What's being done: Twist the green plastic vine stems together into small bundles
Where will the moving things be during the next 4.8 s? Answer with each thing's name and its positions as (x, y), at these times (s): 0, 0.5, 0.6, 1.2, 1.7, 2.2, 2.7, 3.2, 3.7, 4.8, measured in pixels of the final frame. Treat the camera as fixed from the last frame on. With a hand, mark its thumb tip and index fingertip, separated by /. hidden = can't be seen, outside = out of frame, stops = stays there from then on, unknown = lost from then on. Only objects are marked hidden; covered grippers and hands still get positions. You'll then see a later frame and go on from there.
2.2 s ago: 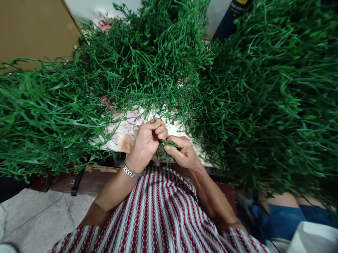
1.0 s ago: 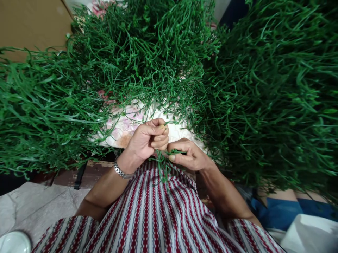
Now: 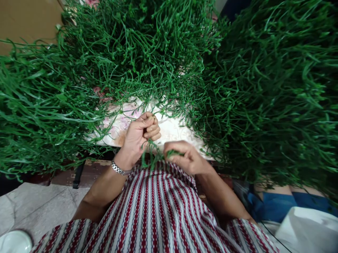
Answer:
small bunch of green plastic vine stems: (160, 154) (171, 135) (172, 134) (171, 134) (177, 130) (176, 133) (172, 136) (169, 135) (168, 136) (167, 137)
left hand: (158, 118)/(152, 124) (163, 114)/(157, 119) (167, 112)/(161, 119) (164, 107)/(160, 113) (161, 122)/(165, 114) (163, 135)/(170, 136) (163, 135)/(164, 137) (163, 131)/(160, 136) (163, 134)/(158, 139) (165, 138)/(158, 141)
right hand: (170, 153)/(172, 157) (174, 133)/(176, 139) (166, 137)/(174, 138) (166, 134)/(173, 141) (171, 130)/(175, 137) (166, 136)/(173, 138) (167, 137)/(175, 145) (165, 138)/(172, 143) (161, 141)/(172, 146) (167, 140)/(179, 146)

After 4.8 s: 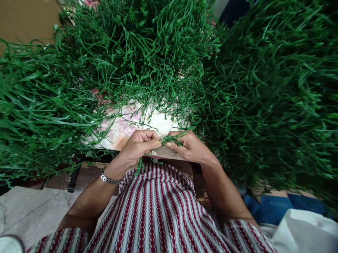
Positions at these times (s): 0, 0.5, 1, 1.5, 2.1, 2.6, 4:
small bunch of green plastic vine stems: (166, 141) (167, 145) (167, 150) (165, 138) (168, 139) (167, 140) (168, 151)
left hand: (164, 143)/(156, 146) (162, 148)/(155, 153) (160, 153)/(157, 156) (160, 133)/(159, 136) (166, 137)/(165, 140) (159, 127)/(157, 135) (159, 122)/(153, 130)
right hand: (166, 145)/(177, 151) (164, 151)/(178, 155) (168, 157)/(170, 164) (165, 135)/(172, 143) (159, 147)/(167, 146) (163, 146)/(166, 145) (161, 156)/(164, 162)

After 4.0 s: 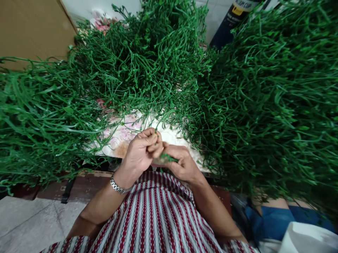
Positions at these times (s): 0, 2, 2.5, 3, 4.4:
small bunch of green plastic vine stems: (166, 157) (259, 148) hidden hidden hidden
right hand: (160, 162)/(162, 168) (231, 142)/(228, 144) unknown

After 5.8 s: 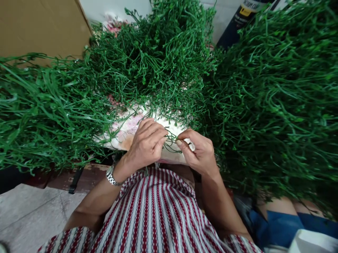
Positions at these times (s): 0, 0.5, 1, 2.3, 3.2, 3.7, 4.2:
small bunch of green plastic vine stems: (169, 142) (168, 145) (167, 145) (151, 174) (165, 146) (165, 148) (166, 170)
left hand: (163, 138)/(169, 136) (161, 140)/(166, 145) (163, 145)/(165, 147) (154, 159)/(157, 167) (161, 145)/(166, 143) (157, 145)/(160, 148) (157, 164)/(152, 171)
right hand: (178, 141)/(178, 141) (170, 153)/(167, 131) (169, 147)/(166, 141) unknown

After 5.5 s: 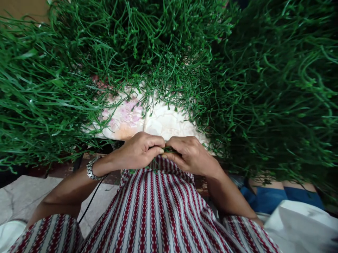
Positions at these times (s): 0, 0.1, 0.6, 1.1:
small bunch of green plastic vine stems: (166, 151) (165, 160) (153, 144) (161, 134)
left hand: (160, 149)/(158, 157) (157, 157)/(152, 165) (163, 129)/(159, 131) (167, 118)/(166, 121)
right hand: (164, 155)/(167, 153) (164, 162)/(168, 163) (189, 133)/(186, 136) (164, 126)/(164, 113)

